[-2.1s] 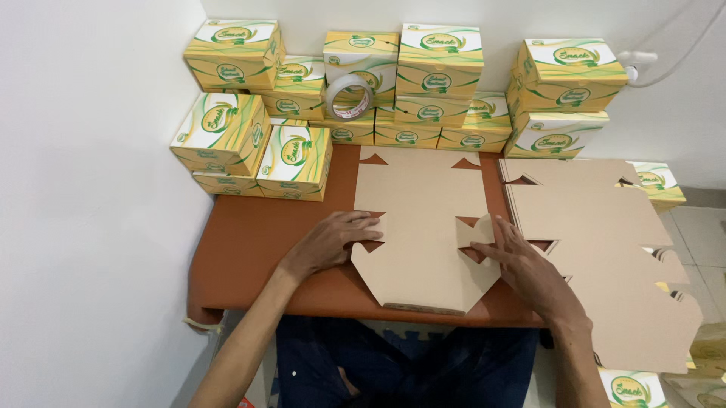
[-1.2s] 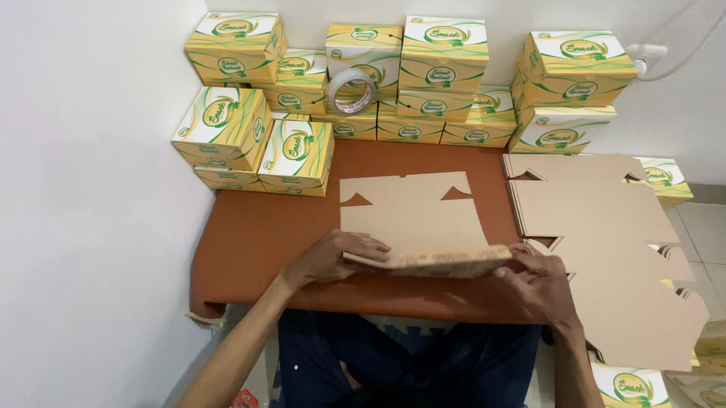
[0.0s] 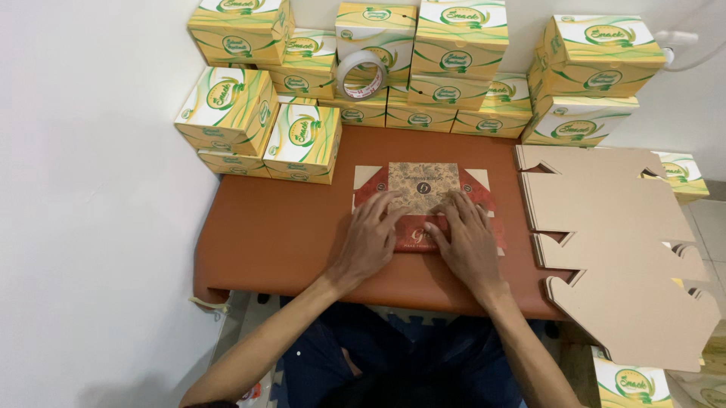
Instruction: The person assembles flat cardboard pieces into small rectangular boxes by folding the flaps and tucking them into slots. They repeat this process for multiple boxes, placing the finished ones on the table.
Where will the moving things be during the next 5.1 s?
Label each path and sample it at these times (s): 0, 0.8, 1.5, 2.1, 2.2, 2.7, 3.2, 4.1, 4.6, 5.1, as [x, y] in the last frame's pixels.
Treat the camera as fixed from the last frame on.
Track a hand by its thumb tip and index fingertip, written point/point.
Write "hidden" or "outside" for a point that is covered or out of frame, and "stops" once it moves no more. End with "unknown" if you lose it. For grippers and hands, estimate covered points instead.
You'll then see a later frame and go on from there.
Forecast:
brown and red cardboard box blank: [423, 209] [423, 211] [422, 211] [425, 211] [426, 212] [429, 215] [428, 218] [426, 228] stops
left hand: [392, 230]/[410, 209] [418, 235]/[417, 206] [421, 236]/[417, 208] [393, 230]/[377, 157] [394, 229]/[380, 156] [392, 228]/[383, 165] [386, 226]/[395, 213] [356, 240]/[386, 236] [344, 254]/[391, 236] [383, 239]/[400, 233]
right hand: [426, 226]/[433, 211] [441, 226]/[433, 203] [430, 246]/[432, 209] [452, 231]/[466, 171] [454, 235]/[462, 170] [459, 229]/[482, 193] [466, 237]/[463, 226] [492, 264]/[463, 246] [508, 270]/[454, 235] [454, 256]/[429, 236]

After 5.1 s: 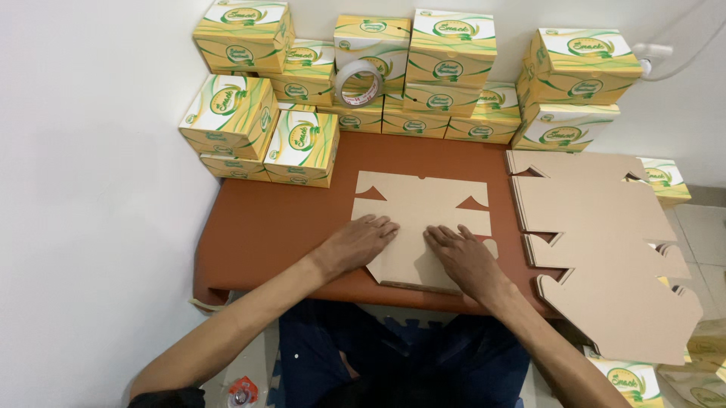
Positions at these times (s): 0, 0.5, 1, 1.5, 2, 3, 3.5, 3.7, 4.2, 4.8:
left hand: [379, 241]/[395, 235] [398, 247]/[405, 233] [418, 261]/[408, 232] [433, 259]/[408, 225] [410, 226]/[429, 216] [429, 273]/[442, 249] [431, 279]/[446, 257] [430, 280]/[446, 257] [422, 287]/[427, 241] [353, 257]/[358, 253]
right hand: [448, 257]/[424, 237] [446, 251]/[424, 233] [442, 264]/[416, 255] [468, 266]/[450, 244] [454, 303]/[409, 281] [469, 269]/[494, 241] [471, 268]/[494, 231] [467, 269]/[479, 229] [416, 279]/[434, 250] [421, 285]/[426, 252]

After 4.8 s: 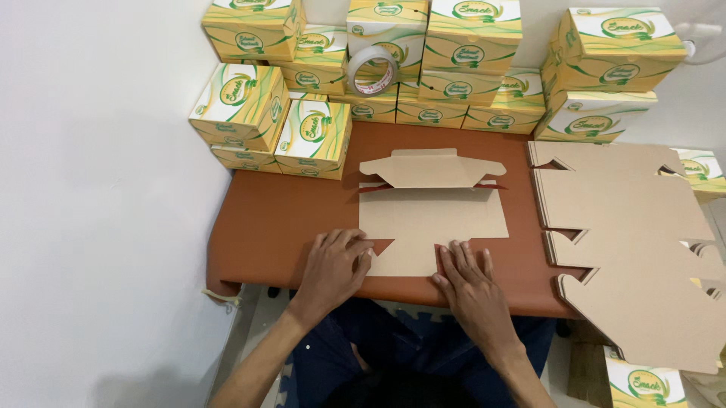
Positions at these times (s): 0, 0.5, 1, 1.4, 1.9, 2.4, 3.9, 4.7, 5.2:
left hand: [366, 252]/[371, 247] [396, 265]/[367, 219] [418, 264]/[401, 243] [418, 278]/[413, 249] [442, 291]/[414, 249] [434, 301]/[428, 255] [399, 283]/[390, 261] [408, 244]/[403, 237] [405, 248]/[418, 215]
right hand: [436, 282]/[441, 248] [435, 284]/[429, 251] [437, 282]/[431, 252] [438, 281]/[437, 257] [441, 285]/[444, 248] [439, 283]/[438, 255] [453, 298]/[466, 253] [467, 242]/[472, 228] [452, 250]/[433, 240]

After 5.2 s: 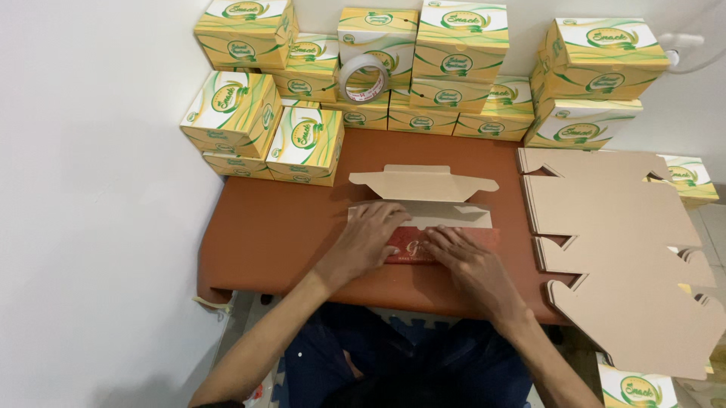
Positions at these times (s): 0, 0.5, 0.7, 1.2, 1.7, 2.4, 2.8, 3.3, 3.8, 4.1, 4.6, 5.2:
brown and red cardboard box blank: [422, 218] [419, 219] [419, 219] [420, 218] [419, 219] [420, 222] [420, 234] [418, 226] stops
left hand: [395, 253]/[407, 220] [423, 289]/[419, 252] [423, 290]/[417, 251] [420, 293]/[426, 258] [424, 296]/[425, 257] [409, 242]/[399, 233] [411, 280]/[420, 242] [410, 292]/[425, 219] [417, 297]/[440, 227] stops
right hand: [441, 255]/[423, 245] [423, 285]/[424, 248] [421, 286]/[423, 247] [425, 289]/[428, 252] [427, 289]/[427, 252] [467, 249]/[470, 237] [462, 265]/[466, 247] [457, 258]/[481, 231] [471, 248]/[497, 195] [475, 243]/[488, 186] [424, 260]/[435, 204] [422, 255]/[453, 218]

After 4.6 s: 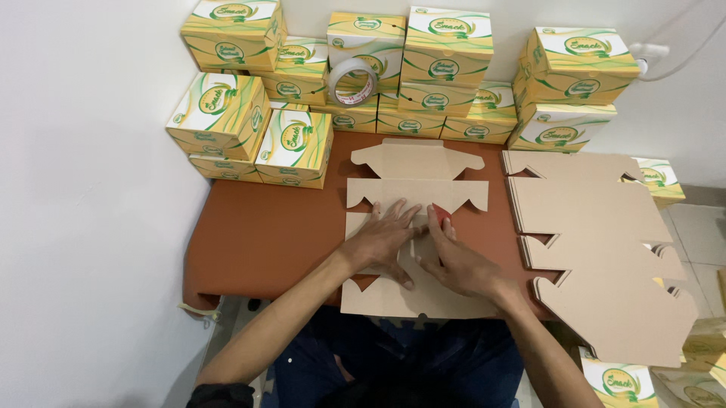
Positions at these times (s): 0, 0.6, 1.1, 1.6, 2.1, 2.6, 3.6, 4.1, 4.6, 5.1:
left hand: [409, 297]/[429, 229] [411, 299]/[431, 224] [416, 289]/[415, 209] [363, 211]/[359, 216] [362, 194]/[353, 204] [373, 218]/[384, 212] [410, 264]/[407, 228] [371, 261]/[384, 235] [379, 334]/[398, 268] [376, 298]/[395, 273]
right hand: [416, 261]/[426, 206] [415, 256]/[443, 220] [409, 262]/[427, 232] [408, 267]/[425, 226] [398, 268]/[410, 236] [403, 270]/[408, 235] [413, 258]/[430, 230] [491, 252]/[485, 217] [433, 341]/[429, 265] [452, 307]/[441, 267]

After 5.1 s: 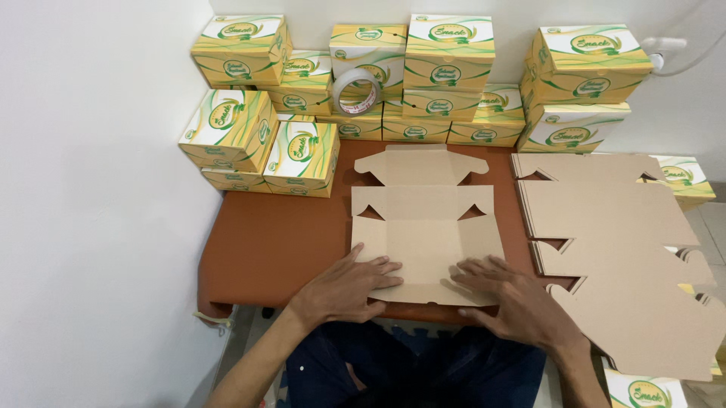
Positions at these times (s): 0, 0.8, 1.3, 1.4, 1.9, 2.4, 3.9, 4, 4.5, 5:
brown and red cardboard box blank: [423, 230] [422, 248] [420, 231] [421, 230] [426, 247] [467, 223] [472, 214] stops
left hand: [383, 305]/[402, 280] [349, 318]/[388, 294] [345, 290]/[384, 272] [345, 290]/[383, 273] [341, 292]/[379, 278] [359, 203]/[389, 194] [420, 244]/[415, 237] [423, 245]/[422, 238] [421, 238]/[415, 230] [432, 246]/[429, 230]
right hand: [460, 315]/[448, 274] [490, 210]/[490, 201] [503, 213]/[503, 190] [504, 217]/[509, 195] [504, 207]/[498, 193] [528, 255]/[537, 233] [454, 246]/[456, 244] [453, 245]/[455, 243] [456, 247]/[457, 245] [452, 246]/[453, 241]

